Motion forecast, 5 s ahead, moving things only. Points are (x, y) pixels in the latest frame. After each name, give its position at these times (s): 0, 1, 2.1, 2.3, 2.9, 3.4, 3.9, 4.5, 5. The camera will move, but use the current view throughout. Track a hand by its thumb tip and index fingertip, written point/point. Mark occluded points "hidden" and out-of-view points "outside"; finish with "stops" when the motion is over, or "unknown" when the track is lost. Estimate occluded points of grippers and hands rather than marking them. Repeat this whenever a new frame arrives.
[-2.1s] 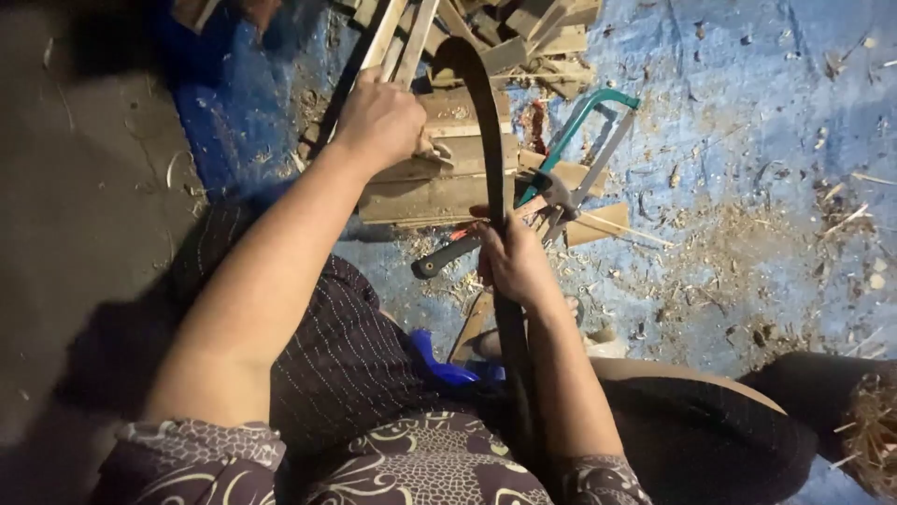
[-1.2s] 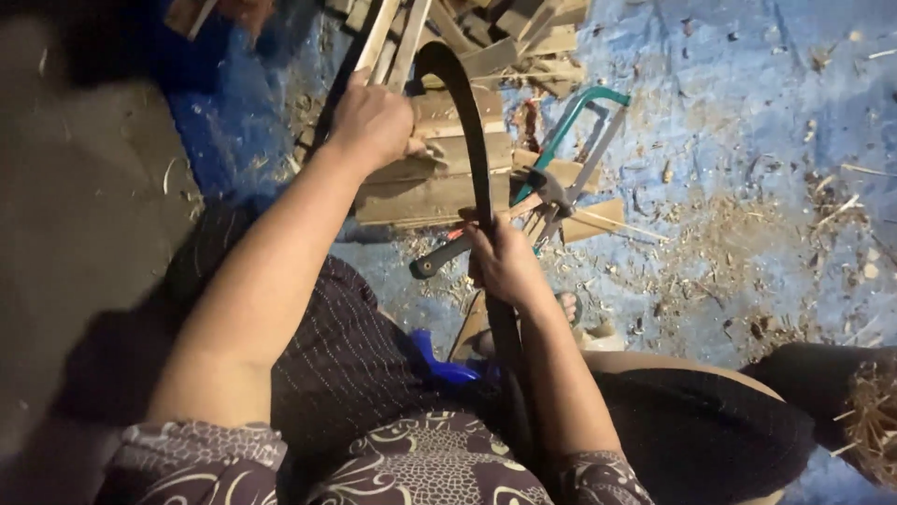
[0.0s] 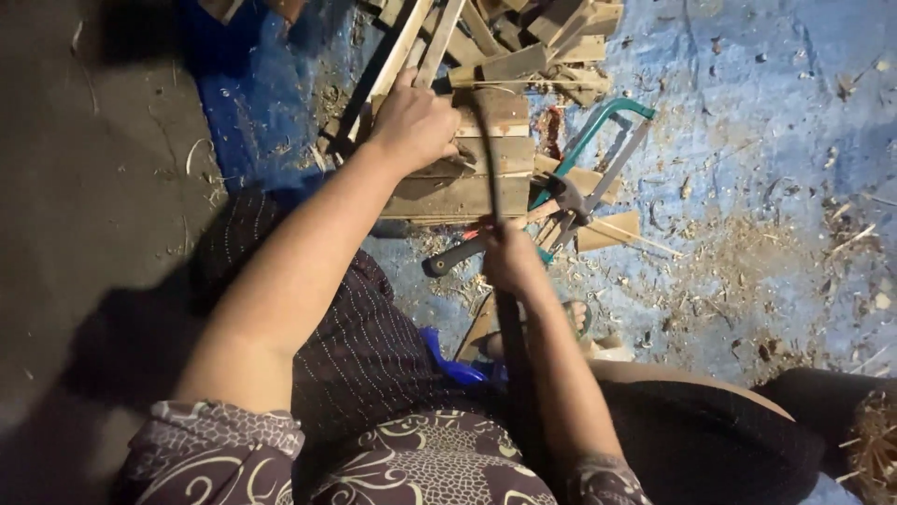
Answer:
long hooked machete: (498, 217) (490, 222) (493, 228) (526, 217) (520, 219) (516, 214) (501, 215) (518, 211) (510, 210)
short wooden slat: (461, 159) (462, 163) (468, 161) (467, 159) (463, 137) (457, 140) (463, 144) stops
left hand: (448, 144)/(441, 130) (448, 151)/(444, 139) (457, 132)/(451, 143) (447, 123)/(443, 141) (451, 147)/(445, 147) (449, 148)/(436, 170) (453, 148)/(445, 171) (440, 132)/(456, 149) (447, 141)/(448, 166)
right hand: (484, 233)/(475, 230) (478, 244)/(470, 237) (482, 233)/(482, 254) (504, 231)/(499, 223) (498, 237)/(505, 252) (490, 237)/(490, 222) (481, 233)/(488, 242) (494, 233)/(496, 225) (487, 231)/(488, 218)

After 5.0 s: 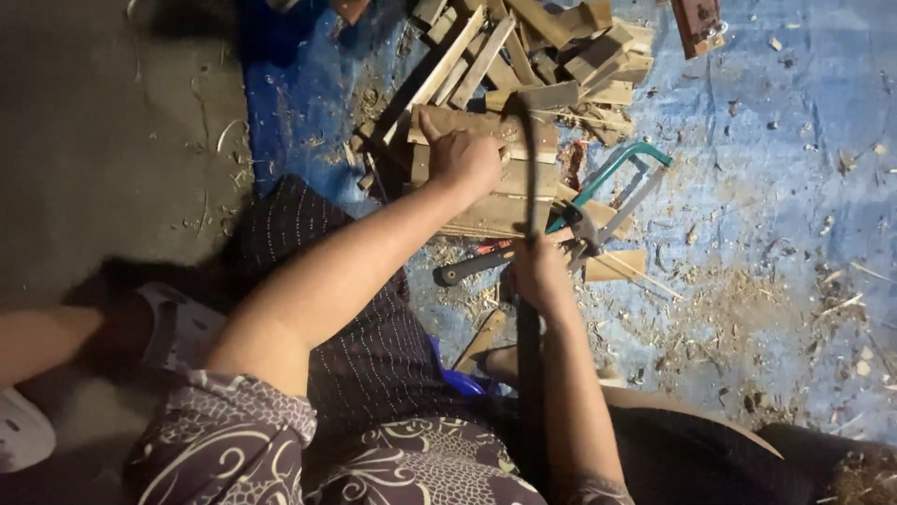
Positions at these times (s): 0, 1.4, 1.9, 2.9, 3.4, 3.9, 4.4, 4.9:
long hooked machete: (531, 229) (524, 232) (519, 232) (520, 254) (520, 254) (520, 254) (549, 229) (548, 227)
short wooden slat: (503, 154) (503, 148) (500, 148) (505, 138) (498, 134) (502, 149) (504, 180) (496, 184)
left hand: (486, 153)/(482, 176) (498, 154)/(473, 173) (491, 165)/(470, 175) (482, 118)/(477, 142) (482, 139)/(467, 147) (501, 159)/(491, 173) (499, 176)/(488, 167) (488, 173)/(479, 173)
right hand: (509, 245)/(509, 232) (507, 245)/(504, 245) (498, 252)/(507, 252) (618, 227)/(622, 223) unknown

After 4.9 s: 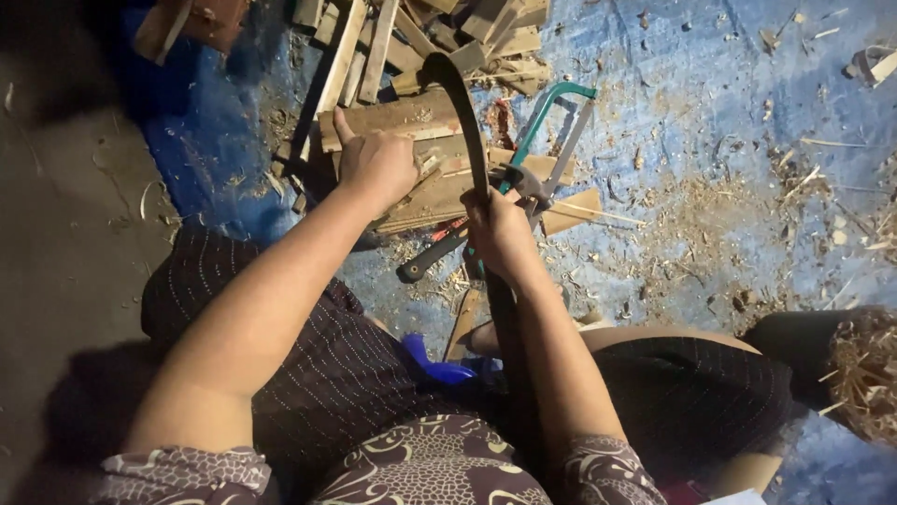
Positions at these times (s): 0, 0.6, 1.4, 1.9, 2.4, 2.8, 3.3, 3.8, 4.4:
long hooked machete: (482, 196) (461, 214) (487, 199) (488, 200) (462, 210) (458, 220) (452, 233) (453, 235) (468, 217)
left hand: (409, 161)/(403, 164) (414, 163)/(395, 162) (399, 164)/(391, 172) (406, 166)/(398, 169) (396, 165)/(387, 175) (403, 168)/(395, 165) (384, 162)/(382, 166) (407, 171)/(394, 159) (410, 169)/(396, 159)
right hand: (459, 208)/(463, 210) (446, 222)/(452, 227) (461, 215)/(462, 215) (462, 214)/(464, 216) (456, 228)/(448, 234) (450, 236)/(447, 246) (440, 238)/(440, 236) (447, 245)/(449, 251) (456, 233)/(458, 233)

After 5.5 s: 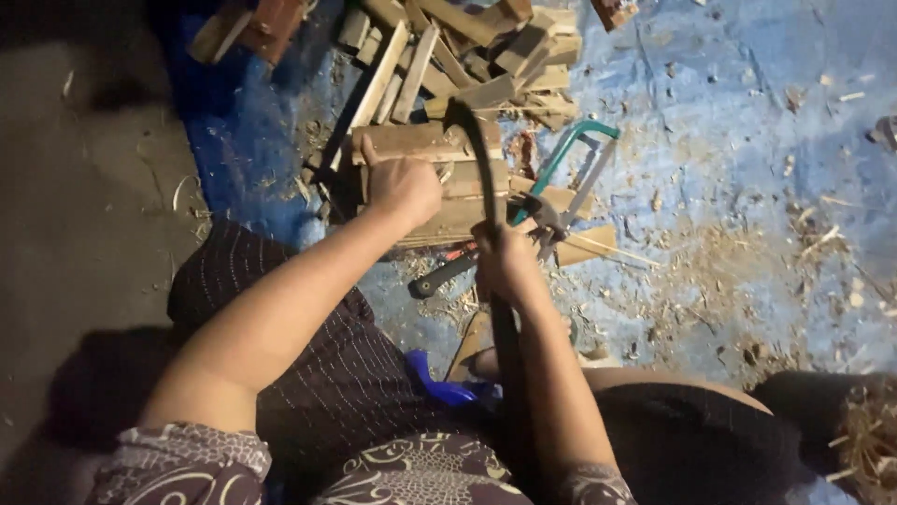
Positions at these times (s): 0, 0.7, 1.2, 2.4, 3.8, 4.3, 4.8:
long hooked machete: (492, 224) (469, 229) (460, 238) (485, 216) (492, 223) (493, 218) (484, 226)
short wooden slat: (443, 173) (431, 170) (422, 200) (427, 197) (426, 176) (433, 172) (430, 181)
left hand: (430, 186)/(425, 193) (431, 166)/(418, 186) (423, 183)/(401, 186) (432, 180)/(409, 183) (398, 160)/(396, 164) (400, 168)/(396, 171) (406, 166)/(397, 167)
right hand: (474, 241)/(473, 238) (456, 231)/(457, 249) (450, 234)/(458, 255) (468, 232)/(459, 229) (474, 235)/(470, 240) (475, 236)/(469, 237) (466, 237)/(466, 242)

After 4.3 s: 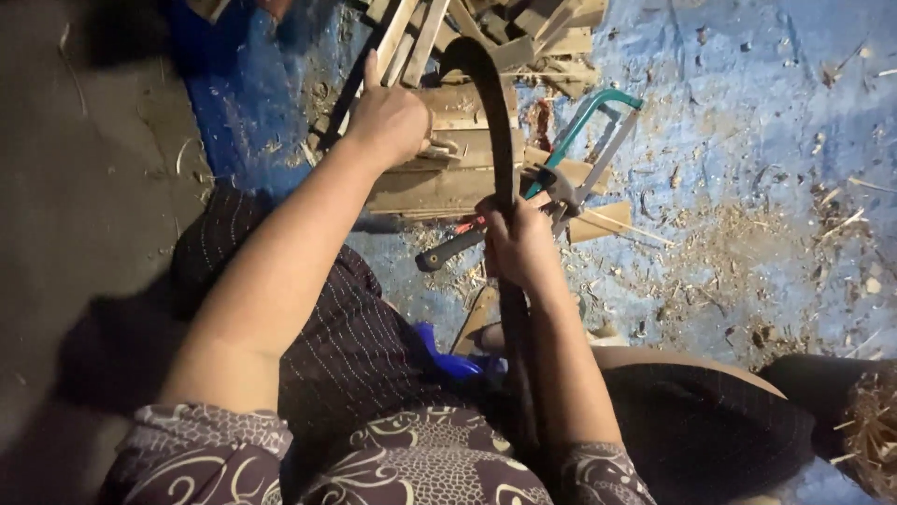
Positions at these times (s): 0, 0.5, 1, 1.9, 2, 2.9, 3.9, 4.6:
long hooked machete: (505, 201) (495, 208) (499, 202) (491, 205) (472, 214) (501, 194) (509, 197) (468, 221)
short wooden slat: (443, 149) (439, 158) (441, 154) (441, 161) (436, 161) (437, 167) stops
left hand: (408, 142)/(404, 145) (415, 140)/(405, 141) (413, 142)/(408, 141) (434, 151)/(421, 154) (436, 151)/(421, 155) (431, 147)/(421, 153) (435, 149)/(424, 148) (444, 142)/(428, 150)
right hand: (485, 218)/(478, 219) (476, 219)/(475, 224) (477, 211)/(471, 221) (473, 217)/(470, 216) (458, 218)/(458, 222) (478, 210)/(477, 210) (482, 199)/(479, 214) (453, 213)/(458, 234)

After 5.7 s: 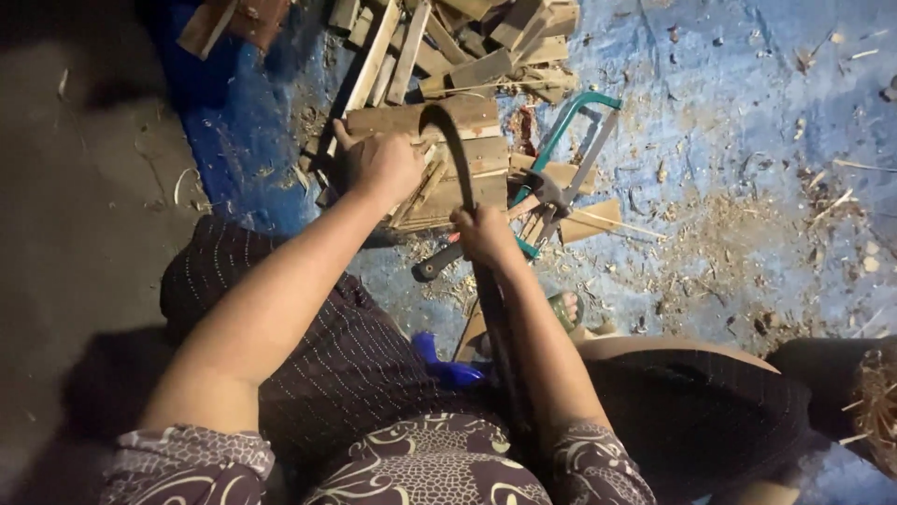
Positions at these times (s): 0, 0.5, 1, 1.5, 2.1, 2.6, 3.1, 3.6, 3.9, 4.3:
long hooked machete: (469, 210) (484, 211) (471, 217) (481, 218) (472, 217) (480, 219) (479, 228) (475, 243) (478, 248) (503, 236)
short wooden slat: (425, 178) (451, 157) (464, 173) (473, 155) (469, 127) (456, 123) (462, 141) (455, 165) (449, 168) (466, 167)
left hand: (420, 148)/(405, 158) (406, 155)/(417, 145) (416, 188)/(414, 173) (425, 182)/(426, 181) (435, 174)/(425, 180) (425, 166)/(416, 172) (427, 169)/(425, 170) (416, 184)/(411, 187) (401, 150)/(404, 158) (427, 171)/(418, 168)
right hand: (450, 216)/(457, 230) (470, 219)/(472, 224) (458, 224)/(465, 233) (463, 224)/(468, 220) (459, 238)/(473, 193) (468, 265)/(476, 214) (468, 248)/(469, 238) (465, 268)/(475, 247) (472, 270)/(478, 258) (488, 260)/(492, 250)

